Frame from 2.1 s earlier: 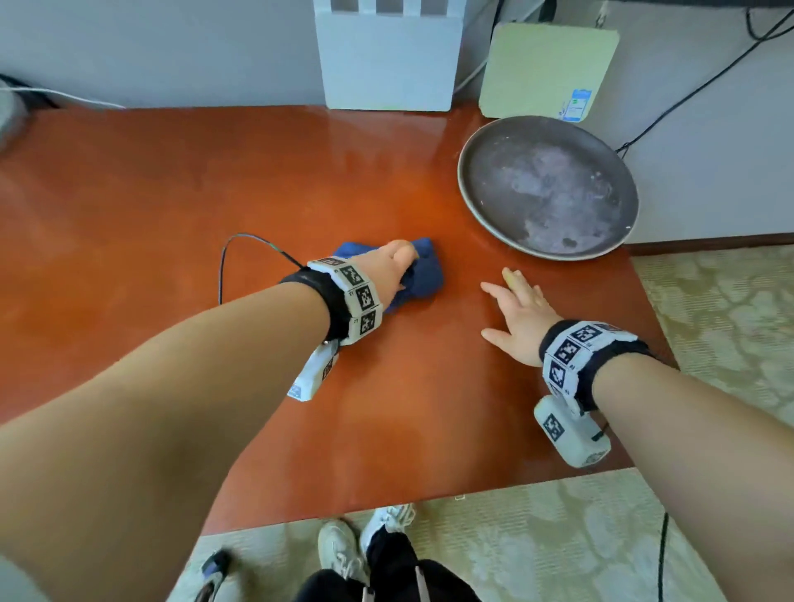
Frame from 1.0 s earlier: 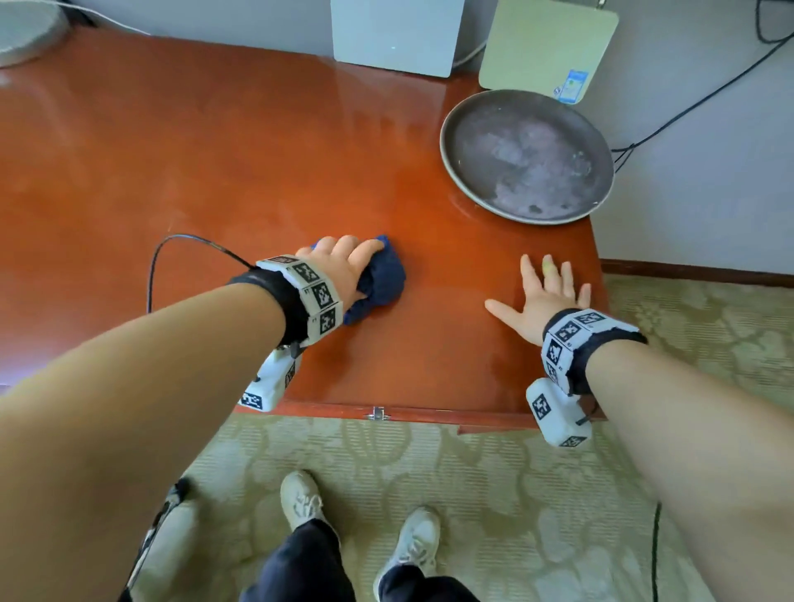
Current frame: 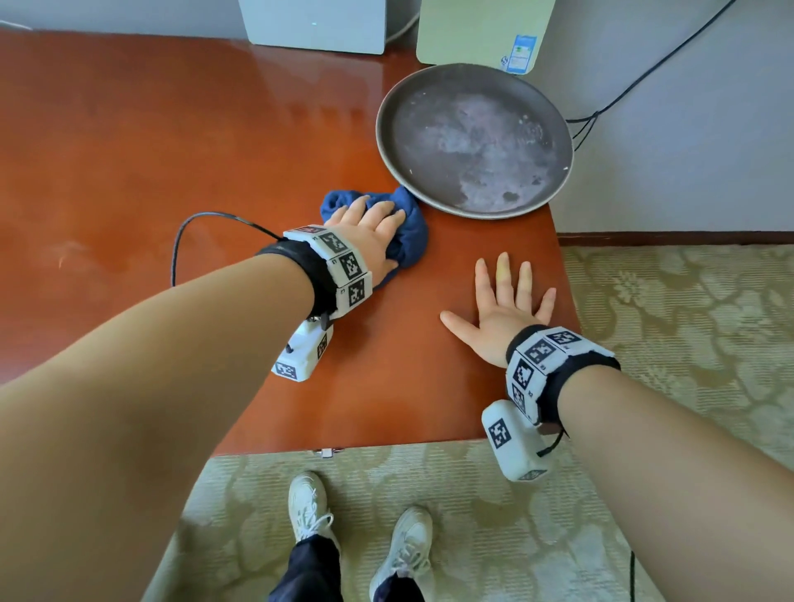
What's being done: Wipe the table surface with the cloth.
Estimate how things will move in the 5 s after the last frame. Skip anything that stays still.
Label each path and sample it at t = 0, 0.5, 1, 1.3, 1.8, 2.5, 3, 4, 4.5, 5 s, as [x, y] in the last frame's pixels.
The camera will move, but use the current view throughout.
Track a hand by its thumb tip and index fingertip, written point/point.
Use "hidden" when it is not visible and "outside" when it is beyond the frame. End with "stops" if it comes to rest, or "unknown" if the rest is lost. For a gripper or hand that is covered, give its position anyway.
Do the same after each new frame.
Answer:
dark blue cloth: [395, 226] [458, 355] [571, 385] [542, 357] [504, 414] [326, 300] [319, 425] [64, 236] [116, 419] outside
left hand: [395, 259]/[400, 203] [448, 377]/[468, 310] [566, 420]/[583, 357] [517, 376]/[534, 318] [488, 445]/[508, 389] [327, 332]/[319, 285] [291, 450]/[295, 382] [83, 262]/[70, 227] [101, 454]/[131, 400] outside
right hand: [440, 313]/[479, 263] [572, 323]/[564, 289] [652, 375]/[647, 344] [647, 363]/[647, 327] [530, 371]/[527, 325] [512, 363]/[524, 318] [464, 368]/[465, 314] [192, 345]/[209, 289] [184, 349]/[203, 293] outside/[38, 474]

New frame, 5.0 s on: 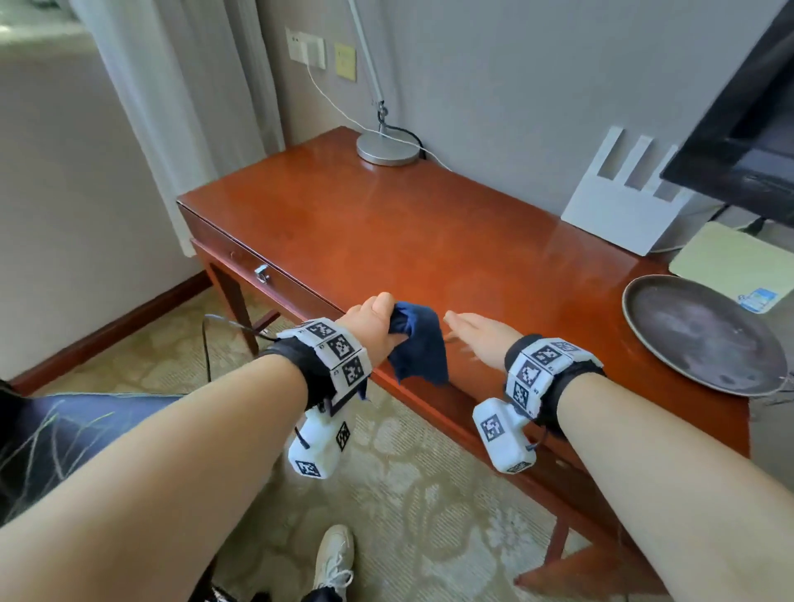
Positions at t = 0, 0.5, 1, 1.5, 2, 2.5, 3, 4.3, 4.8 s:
dark blue cloth: [418, 341] [310, 353] [300, 249] [314, 257] [356, 235] [283, 191] [339, 159] [404, 195] [301, 177]
left hand: [403, 327]/[388, 313] [288, 317]/[269, 298] [287, 232]/[277, 226] [321, 257]/[338, 227] [354, 234]/[370, 220] [281, 185]/[281, 172] [330, 156]/[339, 144] [408, 181]/[411, 183] [301, 163]/[295, 160]
right hand: [444, 313]/[441, 325] [328, 301]/[327, 311] [320, 229]/[328, 239] [363, 246]/[377, 231] [360, 253]/[377, 234] [357, 219]/[375, 206] stops

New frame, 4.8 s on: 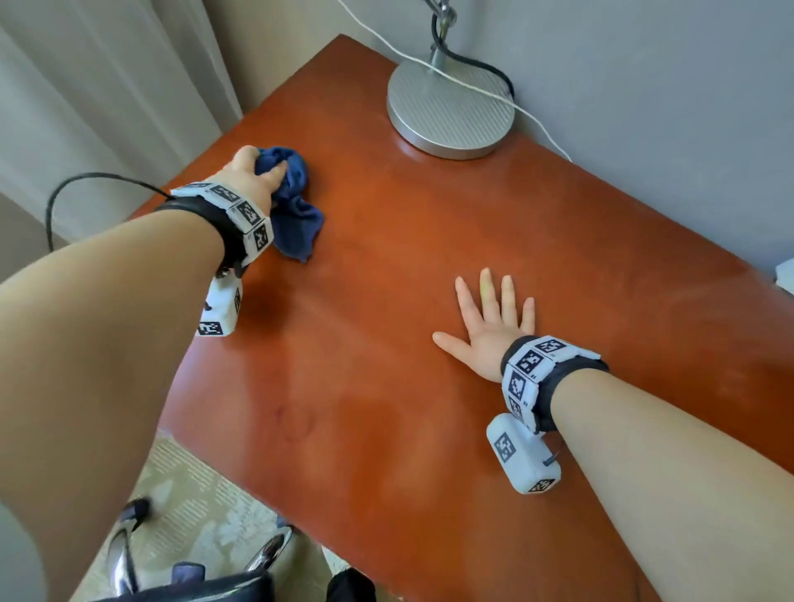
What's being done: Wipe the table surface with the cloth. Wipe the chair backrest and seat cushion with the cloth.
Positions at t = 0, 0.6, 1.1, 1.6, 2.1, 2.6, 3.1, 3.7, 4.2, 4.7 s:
dark blue cloth: [290, 205] [209, 297] outside hidden hidden hidden hidden hidden hidden hidden
left hand: [288, 178]/[269, 162] [171, 284]/[169, 244] unknown
right hand: [433, 334]/[456, 282] [403, 354]/[419, 292] unknown

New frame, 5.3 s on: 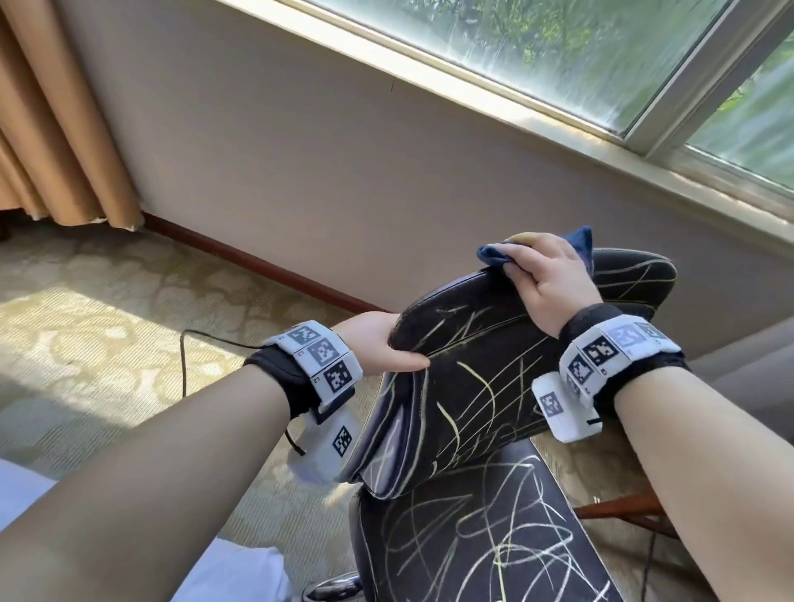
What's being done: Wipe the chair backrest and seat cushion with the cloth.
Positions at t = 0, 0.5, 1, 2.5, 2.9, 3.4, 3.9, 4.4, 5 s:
dark blue cloth: [546, 247] [559, 249] [586, 248] [667, 253] [689, 260] [695, 258] [738, 291] [707, 287] [706, 271]
black swivel chair with chalk scribbles: [484, 441] [473, 433] [459, 430] [456, 423] [450, 414] [444, 407] stops
left hand: [428, 361]/[427, 351] [470, 282]/[463, 270] [471, 282]/[487, 257] [522, 282]/[537, 238] [587, 269]/[588, 238] [587, 267]/[589, 233] stops
right hand: [507, 264]/[492, 249] [538, 261]/[525, 240] [538, 257]/[522, 243] [639, 241]/[624, 245] [689, 256]/[672, 260] [690, 259]/[674, 255] [689, 260]/[686, 236] [729, 279]/[714, 280] [716, 270]/[707, 262]

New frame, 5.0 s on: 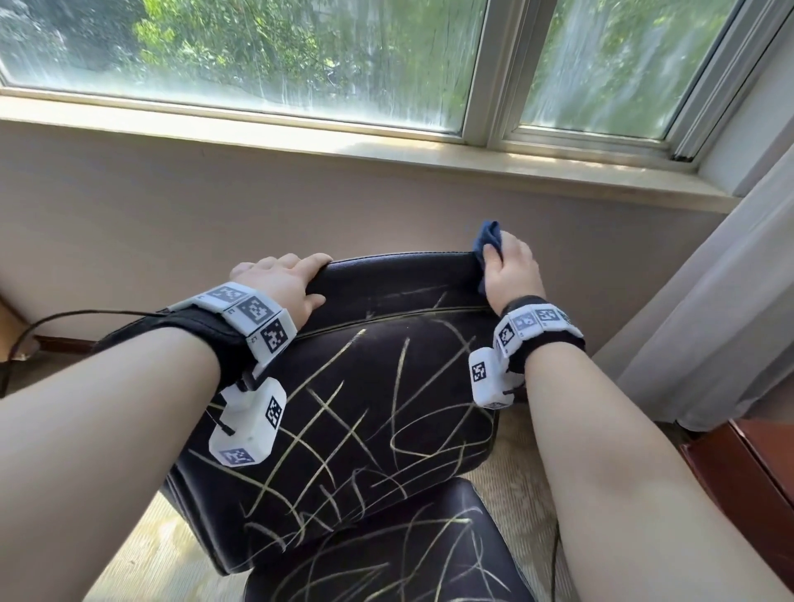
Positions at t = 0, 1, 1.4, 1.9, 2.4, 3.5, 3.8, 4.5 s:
dark blue cloth: [489, 248] [442, 270] [368, 358] [447, 352] [427, 391] [384, 437] [389, 443] [406, 401]
black swivel chair with chalk scribbles: [366, 459] [349, 471] [345, 483] [346, 489] [344, 496] [337, 487] [333, 487] [339, 482]
left hand: [324, 283]/[326, 245] [291, 306]/[311, 246] stops
right hand: [492, 245]/[491, 239] [439, 293]/[432, 253] [364, 350]/[354, 336] [452, 313]/[449, 309] [458, 305]/[449, 317] [380, 339]/[375, 306] [373, 337]/[366, 314] [365, 322]/[354, 306]

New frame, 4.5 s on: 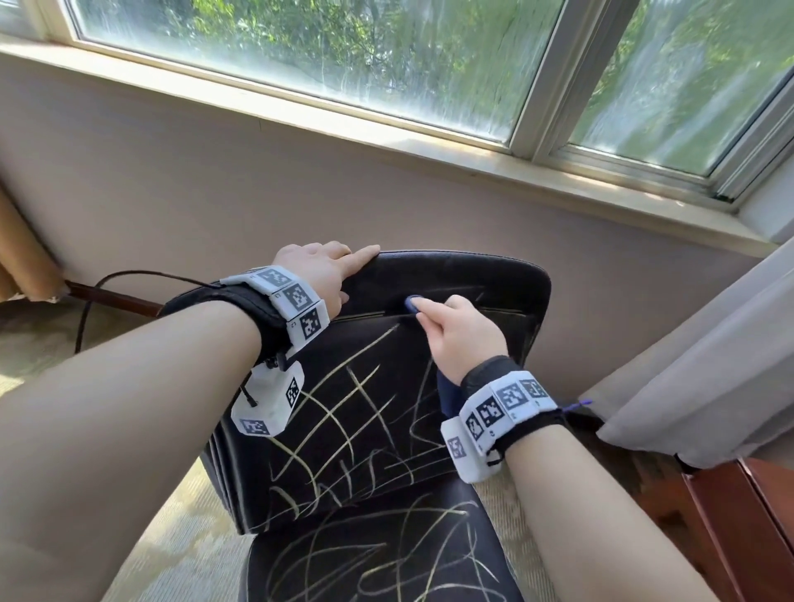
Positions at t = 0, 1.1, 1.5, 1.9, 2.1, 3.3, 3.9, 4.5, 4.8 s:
dark blue cloth: [448, 389] [511, 435] [499, 388] [524, 383] [492, 379] [304, 440] [241, 477] [189, 479] [161, 536]
black swivel chair with chalk scribbles: [378, 453] [387, 453] [389, 447] [388, 444] [385, 447] [285, 493] [287, 515] [247, 519] [241, 534]
left hand: [351, 282]/[378, 231] [351, 281]/[377, 233] [350, 281]/[376, 233] [352, 280]/[378, 232] [352, 280]/[378, 232] [230, 309]/[267, 262] [200, 326]/[241, 273] [179, 335]/[219, 281] [181, 333]/[220, 279]
right hand: [420, 311]/[409, 295] [550, 325]/[536, 314] [496, 322]/[485, 304] [558, 313]/[545, 305] [525, 316]/[521, 316] [360, 315]/[358, 313] [261, 350]/[264, 344] [207, 365]/[225, 354] [243, 361]/[252, 344]

